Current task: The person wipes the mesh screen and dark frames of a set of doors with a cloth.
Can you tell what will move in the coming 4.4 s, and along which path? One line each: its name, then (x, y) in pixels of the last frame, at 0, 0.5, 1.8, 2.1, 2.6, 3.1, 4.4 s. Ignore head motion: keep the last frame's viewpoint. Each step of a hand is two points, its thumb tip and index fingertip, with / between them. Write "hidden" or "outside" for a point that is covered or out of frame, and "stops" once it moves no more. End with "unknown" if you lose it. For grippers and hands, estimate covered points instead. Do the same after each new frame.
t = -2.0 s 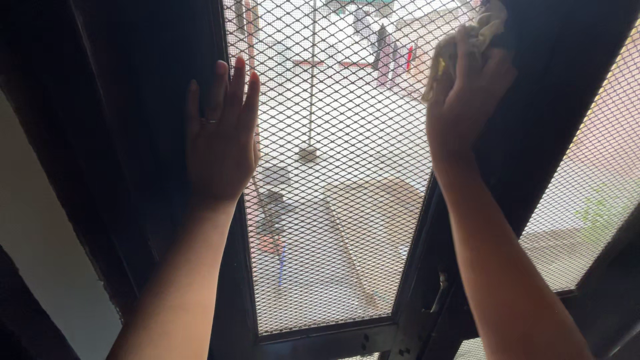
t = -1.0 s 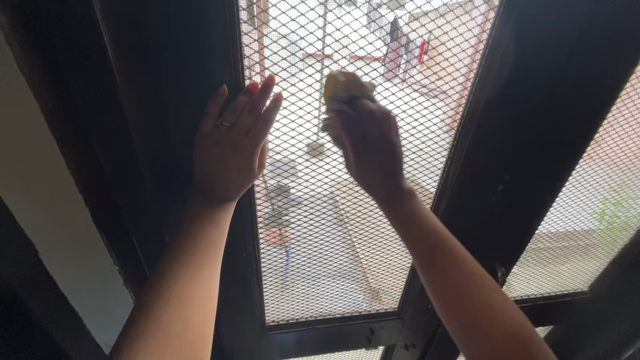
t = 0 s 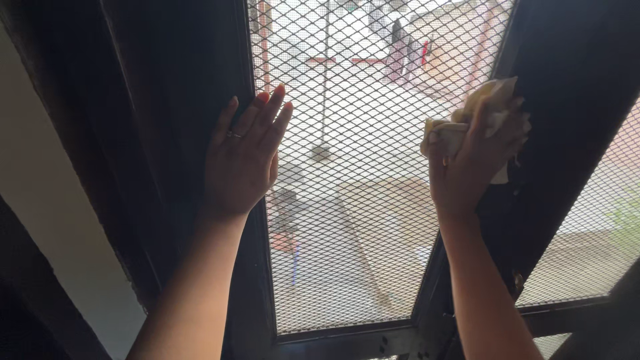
pale yellow cloth: (478, 118) (344, 143) (312, 130) (359, 122) (484, 114) (303, 133) (293, 150)
left hand: (272, 133)/(288, 102) (275, 137)/(292, 108) (267, 135)/(288, 103) (266, 134)/(286, 103) (266, 132)/(284, 102) (272, 139)/(287, 105) (286, 142)/(290, 106)
right hand: (431, 136)/(473, 102) (315, 151)/(326, 119) (309, 153)/(307, 126) (335, 142)/(342, 123) (466, 126)/(494, 101) (298, 158)/(306, 122) (288, 178)/(285, 149)

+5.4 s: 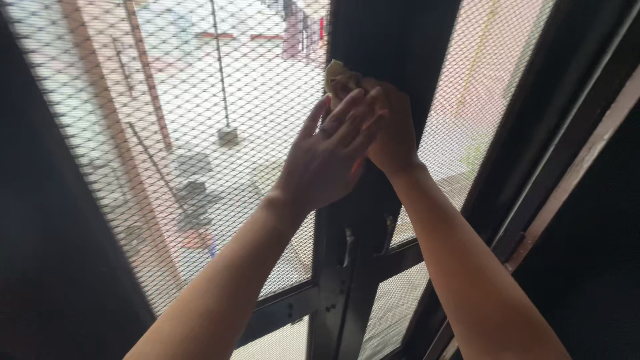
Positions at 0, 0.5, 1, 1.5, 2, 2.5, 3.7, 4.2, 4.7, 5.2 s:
pale yellow cloth: (342, 82) (501, 36) outside (508, 18) outside (529, 18) outside (514, 30) (452, 171) (458, 160)
left hand: (359, 154)/(376, 115) (407, 60)/(431, 15) (342, 14)/outside (324, 29)/outside (330, 17)/outside (364, 101)/(371, 80) (396, 87)/(425, 37) (385, 126)/(425, 77) (394, 133)/(422, 96) (396, 138)/(420, 105)
right hand: (347, 109)/(349, 89) (473, 43)/(509, 9) (390, 24)/outside (496, 26)/outside (351, 4)/outside (514, 26)/(525, 7) outside (492, 71)/(497, 40) (439, 183)/(454, 161) outside

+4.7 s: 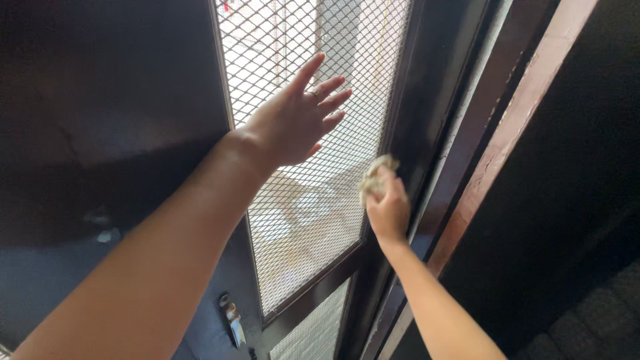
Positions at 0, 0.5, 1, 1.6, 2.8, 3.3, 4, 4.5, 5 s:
pale yellow cloth: (377, 178) (381, 166) (384, 155) (415, 47) (389, 205) (381, 216) (379, 234) (356, 172) (305, 34)
left hand: (319, 148)/(341, 109) (321, 153)/(341, 117) (325, 145)/(343, 113) (331, 134)/(342, 113) (365, 247)/(364, 229) (352, 267)/(352, 249) (353, 261)/(365, 237) (364, 247)/(382, 221) (318, 115)/(328, 66)
right hand: (367, 190)/(377, 169) (414, 1)/(421, 7) (370, 172)/(377, 165) (415, 68)/(418, 35) (381, 220)/(383, 203) (377, 228)/(383, 214) (361, 243)/(367, 230) (339, 265)/(345, 244) (318, 15)/outside

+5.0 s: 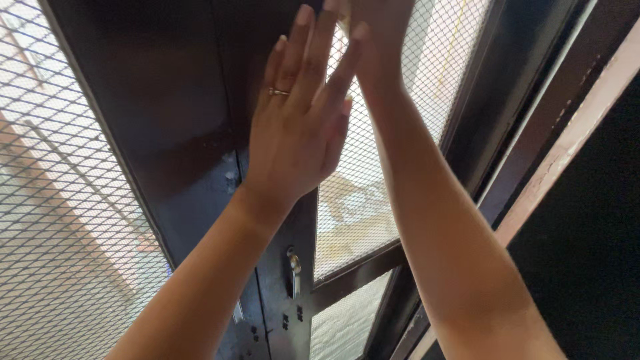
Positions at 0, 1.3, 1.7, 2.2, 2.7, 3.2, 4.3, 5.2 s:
pale yellow cloth: (343, 14) hidden hidden (364, 249) (435, 223) (364, 241) (263, 38) (250, 172)
left hand: (343, 100)/(357, 46) (361, 261)/(372, 242) (361, 274)/(373, 251) (346, 279)/(364, 255) (338, 285)/(348, 266) (344, 286)/(355, 263) (213, 153)/(209, 96) (192, 162)/(186, 106)
right hand: outside (352, 286)/(342, 270) (338, 280)/(342, 255) (349, 282)/(345, 266) (433, 233)/(437, 219) (365, 257)/(365, 231) (256, 60)/(272, 14) (225, 206)/(229, 170)

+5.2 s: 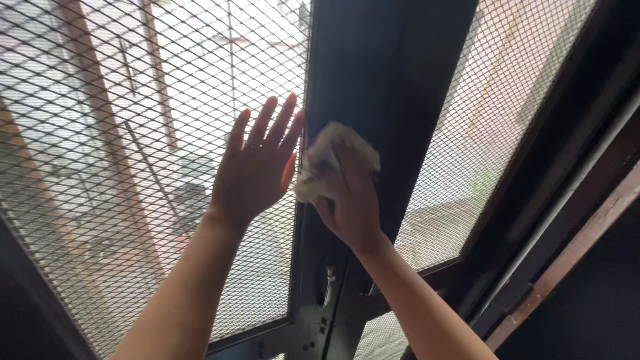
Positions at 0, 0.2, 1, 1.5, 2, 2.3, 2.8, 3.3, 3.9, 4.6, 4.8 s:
pale yellow cloth: (335, 160) (373, 164) (248, 94) (337, 65) (323, 85) (241, 28) (385, 36) outside outside outside outside
left hand: (292, 151)/(296, 108) (306, 160)/(312, 118) (202, 81)/(202, 36) (204, 82)/(220, 23) (200, 90)/(224, 37) (207, 85)/(196, 15) (238, 144)/(235, 80) (238, 148)/(240, 100) (241, 159)/(244, 102) (235, 159)/(227, 101) (233, 159)/(227, 102)
right hand: (313, 186)/(321, 158) (347, 181)/(364, 149) (215, 123)/(232, 87) (319, 68)/(354, 40) (318, 89)/(329, 61) (243, 63)/(275, 19) (388, 41)/outside (145, 9)/outside (352, 2)/outside (353, 10)/outside (333, 25)/outside

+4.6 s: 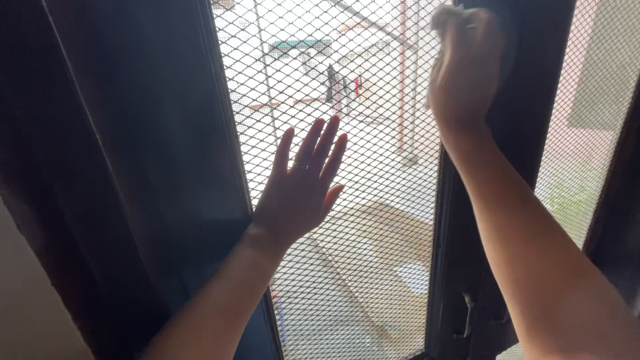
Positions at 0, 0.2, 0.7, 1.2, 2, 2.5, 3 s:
pale yellow cloth: (448, 30) (415, 28) (364, 65) (346, 110) (281, 136) (280, 138) (275, 140)
left hand: (347, 185)/(343, 133) (345, 185)/(344, 133) (344, 183)/(346, 133) (345, 184)/(346, 132) (302, 178)/(305, 147) (304, 167)/(306, 145) (300, 165)/(302, 144)
right hand: (446, 40)/(441, 22) (420, 56)/(439, 14) (356, 69)/(361, 31) (366, 155)/(344, 118) (367, 150)/(381, 113) (368, 150)/(381, 111) (362, 152)/(373, 113)

